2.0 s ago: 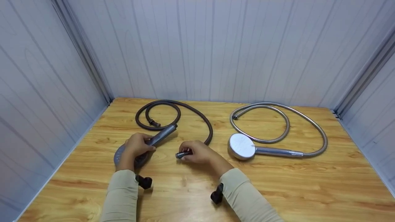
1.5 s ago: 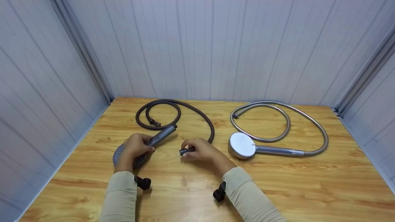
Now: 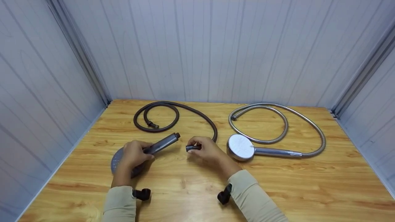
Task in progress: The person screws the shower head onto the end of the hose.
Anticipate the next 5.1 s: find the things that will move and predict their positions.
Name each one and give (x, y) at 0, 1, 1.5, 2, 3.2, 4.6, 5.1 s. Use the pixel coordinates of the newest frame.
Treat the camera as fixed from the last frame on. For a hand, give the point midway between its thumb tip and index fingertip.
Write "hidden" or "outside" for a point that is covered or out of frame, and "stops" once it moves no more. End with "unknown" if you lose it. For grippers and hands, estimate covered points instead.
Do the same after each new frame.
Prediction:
dark gray shower head: (152, 149) (154, 151) (156, 153) (158, 153) (159, 154) stops
left hand: (152, 149) (153, 151) (156, 153) (159, 153) (162, 152) stops

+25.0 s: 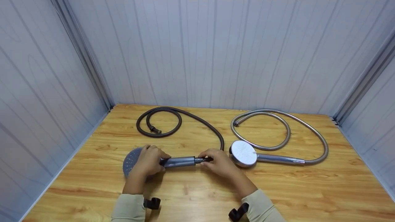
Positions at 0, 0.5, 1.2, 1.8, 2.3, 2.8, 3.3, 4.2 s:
dark gray shower head: (165, 163) (164, 161) (162, 159) (161, 156) stops
left hand: (165, 162) (164, 161) (163, 158) (162, 155) stops
right hand: (197, 160) (197, 158) (195, 153) (194, 150) stops

